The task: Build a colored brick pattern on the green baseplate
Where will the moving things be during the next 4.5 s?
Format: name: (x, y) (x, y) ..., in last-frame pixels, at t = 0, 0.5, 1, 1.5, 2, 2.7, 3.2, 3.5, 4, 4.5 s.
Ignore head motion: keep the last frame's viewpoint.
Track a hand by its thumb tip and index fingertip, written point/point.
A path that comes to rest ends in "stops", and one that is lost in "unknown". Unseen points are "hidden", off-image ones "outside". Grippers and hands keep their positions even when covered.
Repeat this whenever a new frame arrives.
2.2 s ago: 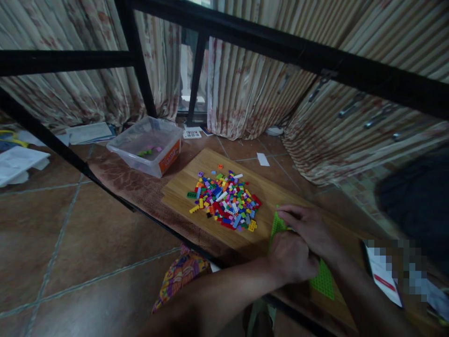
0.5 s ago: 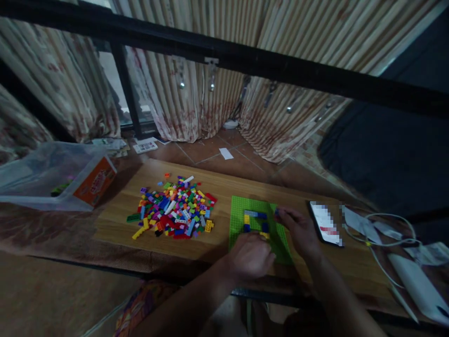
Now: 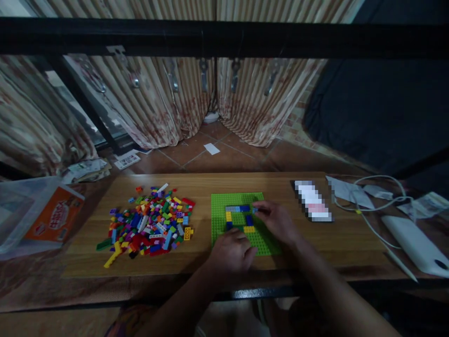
small light blue brick: (255, 211) (254, 209) (243, 208) hidden hidden hidden hidden hidden hidden hidden
left hand: (255, 248)/(248, 257) (238, 228)/(236, 234) (243, 227)/(243, 214) (244, 229)/(244, 215) (245, 229)/(245, 215) (245, 229)/(244, 214) (247, 230)/(249, 215) stops

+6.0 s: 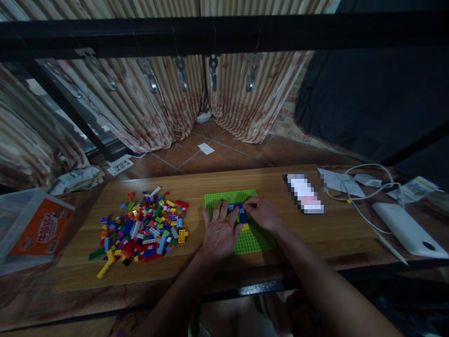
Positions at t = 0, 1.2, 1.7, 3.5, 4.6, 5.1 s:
left hand: (241, 224)/(238, 209) (221, 209)/(217, 195) (212, 211)/(214, 202) (218, 221)/(219, 215) (219, 219)/(220, 212) (220, 221)/(223, 215)

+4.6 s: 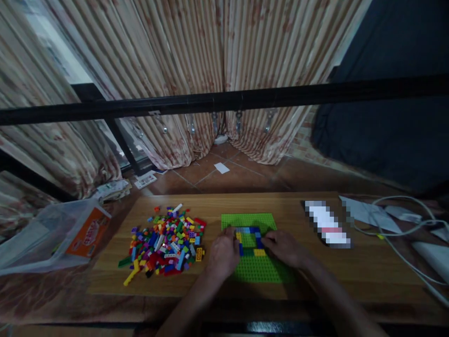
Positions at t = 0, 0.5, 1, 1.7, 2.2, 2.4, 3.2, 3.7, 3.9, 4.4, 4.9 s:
wide yellow brick: (199, 255) (199, 255) (199, 255) (199, 255) (199, 255) (199, 255) (205, 245) (219, 254) (215, 248) (216, 249) (218, 244)
left hand: (236, 241)/(237, 233) (237, 243)/(240, 237) (234, 241)/(239, 236) (238, 244)/(239, 238) (198, 243)/(205, 238) (192, 257)/(202, 246) (201, 254)/(205, 246) (221, 265)/(221, 254) (215, 259)/(215, 248) (215, 258)/(216, 246) (218, 253)/(221, 242)

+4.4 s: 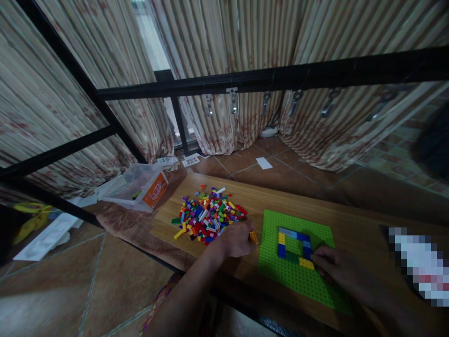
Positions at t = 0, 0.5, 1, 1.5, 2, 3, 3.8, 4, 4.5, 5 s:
wide yellow brick: (254, 238) (258, 234) (271, 228) (291, 244) (315, 233) (303, 233) stops
left hand: (254, 246)/(255, 235) (259, 242)/(262, 233) (275, 230)/(277, 230) (293, 241)/(294, 242) (282, 236)/(283, 227) (292, 245)/(299, 229) (291, 244)/(295, 230) (289, 243)/(292, 228) (289, 246)/(293, 231) (291, 249)/(294, 235)
right hand: (310, 255)/(317, 270) (309, 254)/(317, 270) (316, 238)/(312, 243) (294, 247)/(287, 243) (322, 239)/(316, 233) (309, 238)/(302, 231) (310, 238)/(306, 235) (306, 240)/(301, 236) (308, 238)/(305, 237) (307, 239)/(308, 238)

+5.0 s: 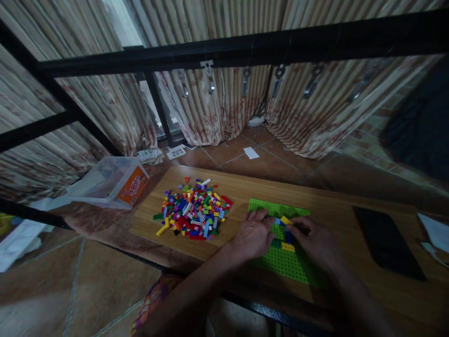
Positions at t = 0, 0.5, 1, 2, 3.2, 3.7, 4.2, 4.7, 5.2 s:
wide yellow brick: (286, 221) (287, 220) (287, 220) (317, 215) (310, 218) stops
left hand: (274, 236)/(277, 222) (252, 221)/(258, 217) (212, 223)/(218, 220) (257, 235)/(261, 230) (276, 234)/(290, 229) (276, 236)/(286, 233) (278, 236)/(286, 235) (275, 234)/(286, 232) (270, 234)/(284, 227)
right hand: (289, 225)/(289, 224) (289, 224)/(290, 224) (290, 224)/(288, 222) (320, 220)/(319, 220) (313, 223)/(311, 223) stops

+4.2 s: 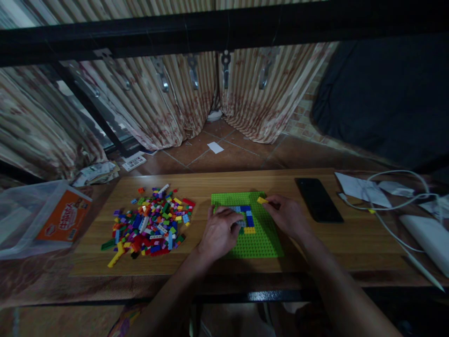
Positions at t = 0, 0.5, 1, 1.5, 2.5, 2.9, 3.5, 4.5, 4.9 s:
wide yellow brick: (262, 200) (262, 199) (262, 199) (263, 200) (244, 209) (239, 213) stops
left hand: (239, 225)/(245, 222) (236, 225)/(245, 219) (232, 225)/(243, 215) (229, 219)/(237, 211) (228, 217)/(232, 210) (230, 221)/(235, 214) (231, 222)/(237, 217) (228, 221)/(234, 214) (228, 218)/(227, 204)
right hand: (265, 203)/(263, 204) (265, 203)/(264, 204) (264, 204)/(263, 204) (266, 204)/(264, 205) (248, 213)/(246, 211) (241, 216)/(244, 217) (239, 219)/(243, 219) (251, 210)/(248, 211) (251, 215)/(253, 208)

